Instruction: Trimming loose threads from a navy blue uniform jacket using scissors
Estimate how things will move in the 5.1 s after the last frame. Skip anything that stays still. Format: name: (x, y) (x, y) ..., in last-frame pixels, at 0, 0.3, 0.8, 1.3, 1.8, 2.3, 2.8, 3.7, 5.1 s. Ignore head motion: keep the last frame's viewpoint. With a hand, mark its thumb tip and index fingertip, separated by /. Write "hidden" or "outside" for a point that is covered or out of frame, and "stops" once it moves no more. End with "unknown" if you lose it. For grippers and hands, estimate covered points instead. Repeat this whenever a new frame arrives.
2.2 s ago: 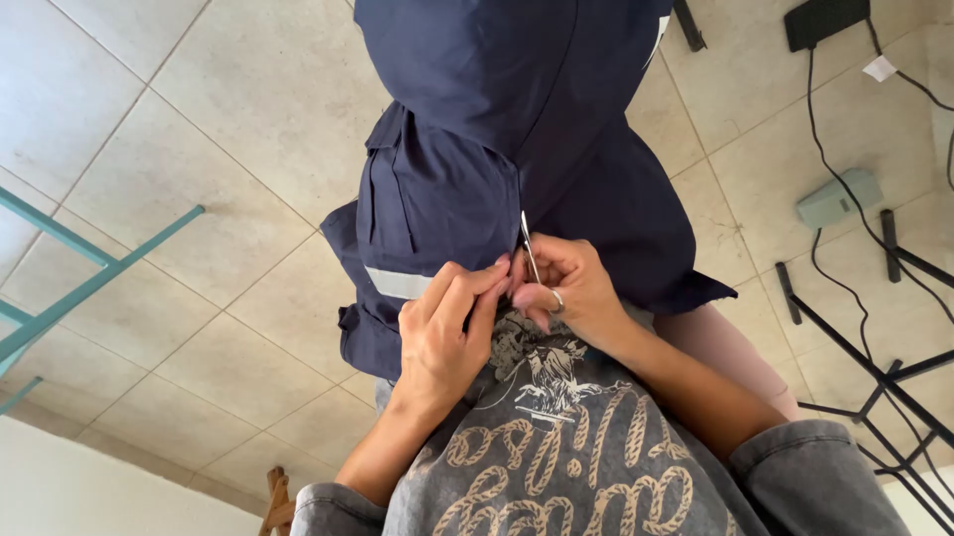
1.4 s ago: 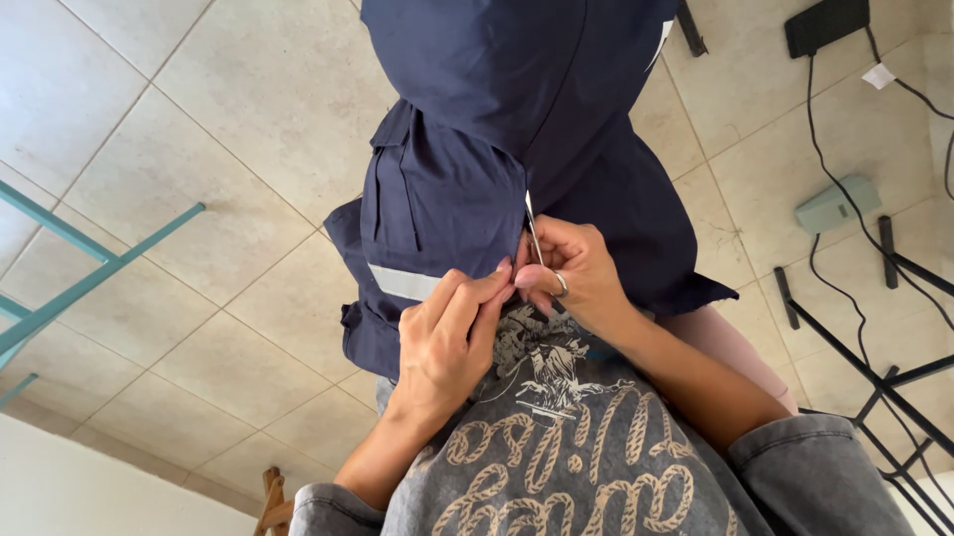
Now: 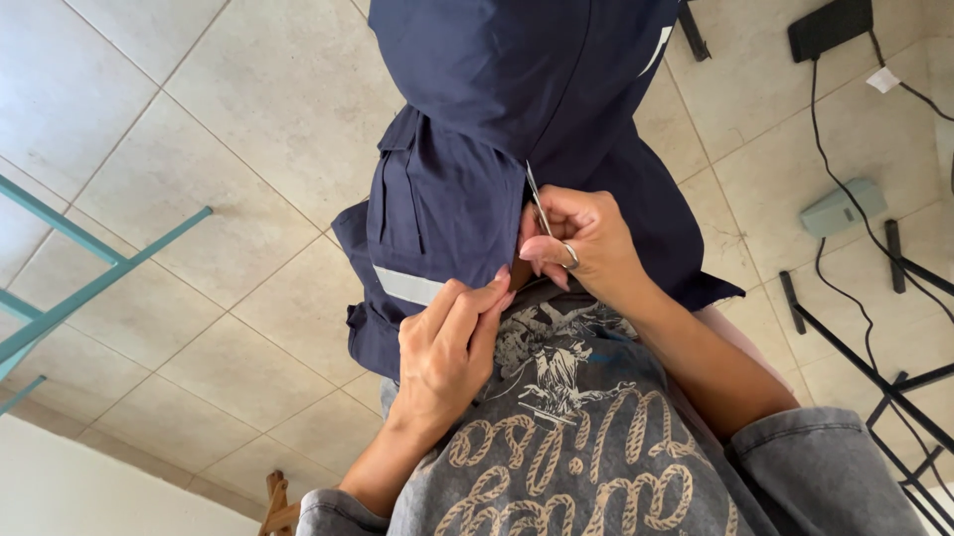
navy blue uniform jacket: (519, 161) (521, 149) (523, 132) (519, 130) (518, 131) (517, 131) (518, 130) (536, 116) (521, 101)
small metal scissors: (541, 208) (542, 206) (560, 211) (533, 214) (530, 212) (529, 207) (525, 206) (545, 232) (678, 283)
left hand: (503, 290)/(510, 286) (450, 279)/(455, 276) (528, 210)/(502, 162) (489, 171)/(492, 163) (487, 168)/(492, 163) (488, 180)/(492, 173) (462, 173)/(470, 168) (492, 196)/(488, 157) (524, 220)/(553, 196)
right hand: (518, 248)/(527, 241) (527, 252)/(526, 240) (534, 250)/(535, 241) (510, 256)/(515, 247) (508, 255)/(511, 242) (499, 249)/(509, 233) (501, 251)/(511, 232) (512, 223)/(537, 197) (669, 277)/(665, 280)

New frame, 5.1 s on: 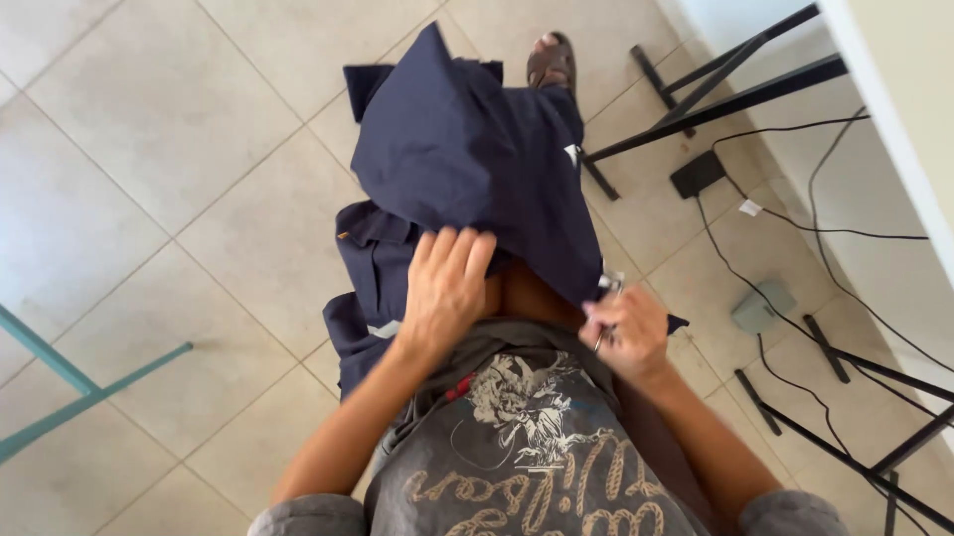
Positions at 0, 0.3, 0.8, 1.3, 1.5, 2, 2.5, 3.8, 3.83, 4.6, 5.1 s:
navy blue uniform jacket: (465, 186) (454, 213) (449, 211) (443, 230) (437, 235) (439, 240) (442, 243) (430, 223) (430, 225) (457, 240) (433, 234)
small metal scissors: (605, 316) (568, 331) (529, 326) (537, 295) (526, 292) (526, 290) (526, 290) (525, 280) (529, 281) (643, 256) (612, 226)
left hand: (474, 255)/(492, 239) (526, 307)/(513, 274) (478, 242)/(501, 238) (506, 279)/(509, 270) (501, 276)/(512, 264) (513, 288)/(518, 265) (503, 283)/(516, 264) (481, 237)/(500, 226) (485, 246)/(501, 234) (374, 165)/(283, 122) (382, 361)/(364, 367)
right hand: (596, 311)/(596, 316) (551, 331)/(549, 329) (508, 332)/(513, 320) (534, 352)/(525, 321) (526, 342)/(514, 318) (525, 334)/(514, 314) (522, 333)/(511, 310) (496, 263)/(532, 252) (505, 264)/(535, 254) (638, 253)/(643, 259) (618, 237)/(615, 234)

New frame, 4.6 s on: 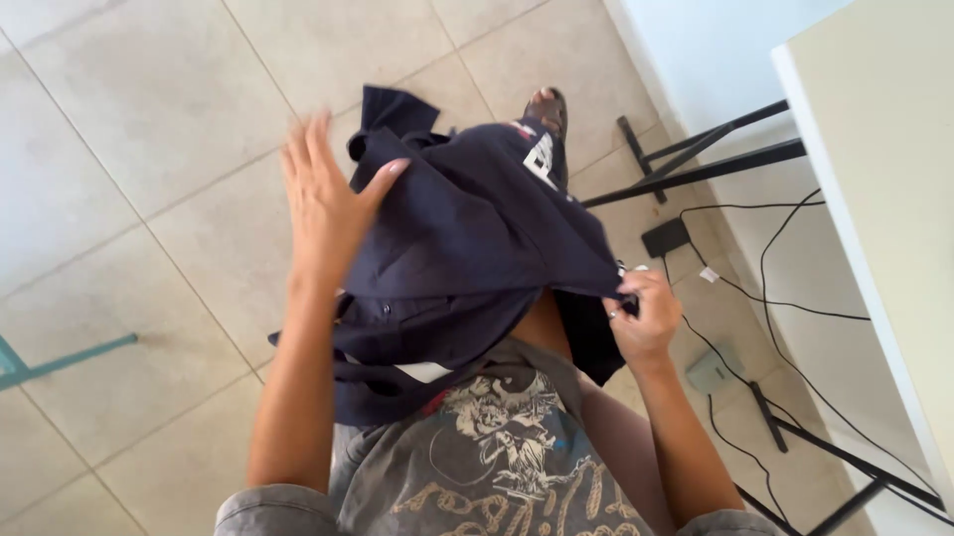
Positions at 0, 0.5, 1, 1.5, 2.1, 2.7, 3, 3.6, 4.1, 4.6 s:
navy blue uniform jacket: (455, 253) (436, 242) (449, 210) (458, 219) (455, 216) (455, 219) (440, 226) (437, 247) (443, 245) (445, 249)
small metal scissors: (625, 290) (598, 261) (570, 295) (506, 284) (515, 276) (519, 275) (557, 277) (567, 299) (569, 314) (571, 324)
left hand: (401, 163)/(325, 111) (369, 355)/(349, 360) (496, 302)/(510, 261) (481, 308)/(496, 271) (479, 306)/(499, 270) (486, 309)/(502, 277) (484, 307)/(508, 287) (516, 301)/(525, 278) (512, 318)/(513, 305) (472, 349)/(497, 307)
right hand: (620, 288)/(625, 292) (602, 273)/(601, 269) (550, 317)/(565, 292) (503, 289)/(515, 291) (517, 276)/(520, 278) (525, 278)/(527, 279) (537, 267)/(545, 258) (543, 287)/(549, 285) (554, 293)/(549, 298) (551, 303)/(551, 309)

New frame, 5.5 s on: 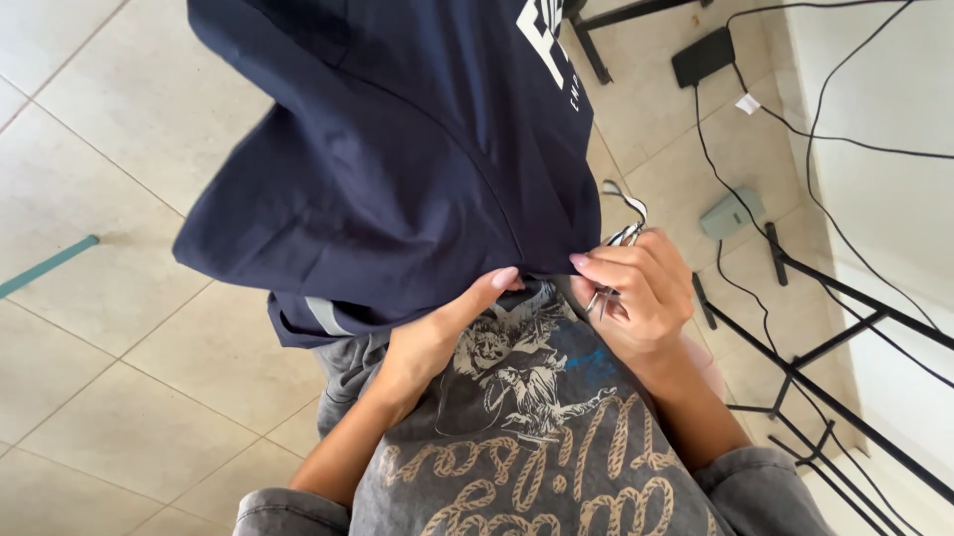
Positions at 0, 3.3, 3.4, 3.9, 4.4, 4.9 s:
navy blue uniform jacket: (410, 164) (428, 179) (425, 176) (414, 185) (416, 180) (418, 174)
small metal scissors: (605, 283) (585, 308) (586, 307) (588, 292) (587, 277) (572, 248)
left hand: (506, 303)/(496, 258) (508, 294)/(549, 284) (524, 311)/(558, 295) (488, 300)/(542, 288) (489, 281)/(536, 261) (482, 258)/(536, 251)
right hand: (573, 260)/(576, 258) (565, 316)/(590, 326) (569, 314)/(595, 330) (546, 337)/(599, 317) (545, 324)/(609, 301) (542, 304)/(597, 270)

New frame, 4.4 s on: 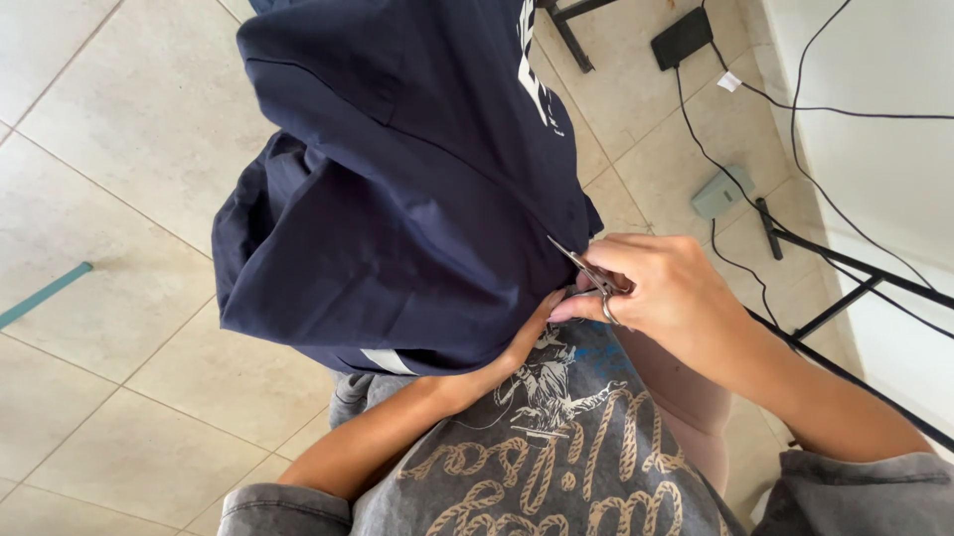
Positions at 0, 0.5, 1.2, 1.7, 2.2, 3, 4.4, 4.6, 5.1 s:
navy blue uniform jacket: (410, 186) (412, 180) (417, 191) (401, 191) (405, 179) (403, 179) (368, 159) (372, 159) (393, 159)
small metal scissors: (589, 270) (572, 242) (574, 232) (588, 267) (576, 291) (576, 274) (482, 251) (488, 235) (496, 217)
left hand: (491, 280)/(536, 257) (482, 259)/(534, 246) (426, 217)/(459, 219) (507, 254)/(507, 245) (524, 281)/(490, 243) (518, 273)/(517, 233) (460, 237)/(445, 209) (474, 243)/(452, 206) (466, 269)/(503, 227)
right hand: (551, 319)/(613, 291) (546, 299)/(598, 262) (555, 284)/(570, 261) (538, 286)/(548, 250) (546, 278)/(555, 265) (538, 286)/(543, 272) (468, 293)/(514, 263) (467, 279)/(512, 252) (471, 262)/(510, 231)

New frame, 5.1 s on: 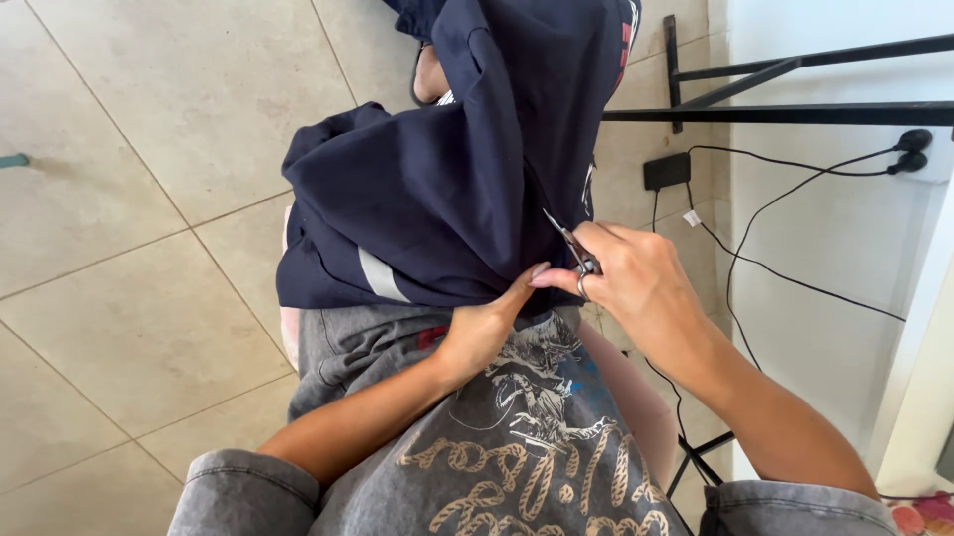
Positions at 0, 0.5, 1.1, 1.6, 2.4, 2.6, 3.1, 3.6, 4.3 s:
navy blue uniform jacket: (462, 171) (461, 179) (455, 184) (454, 185) (466, 181) (482, 179) (507, 165) outside (504, 141)
small metal scissors: (574, 246) (589, 237) (601, 250) (602, 251) (629, 288) (611, 316) (585, 312) (751, 215) (538, 348)
left hand: (490, 290)/(539, 263) (515, 307)/(544, 285) (528, 314)/(551, 291) (532, 313)/(553, 289) (582, 278)/(562, 261) (554, 294)/(566, 260) (503, 261)/(533, 233) outside (247, 186)/(237, 178)
right hand: (538, 277)/(581, 261) (550, 272)/(594, 255) (578, 293)/(586, 280) (574, 294)/(589, 284) (584, 293)/(600, 279) (575, 315)/(587, 307) (555, 297)/(582, 269) (740, 202)/(777, 177) (540, 366)/(521, 355)

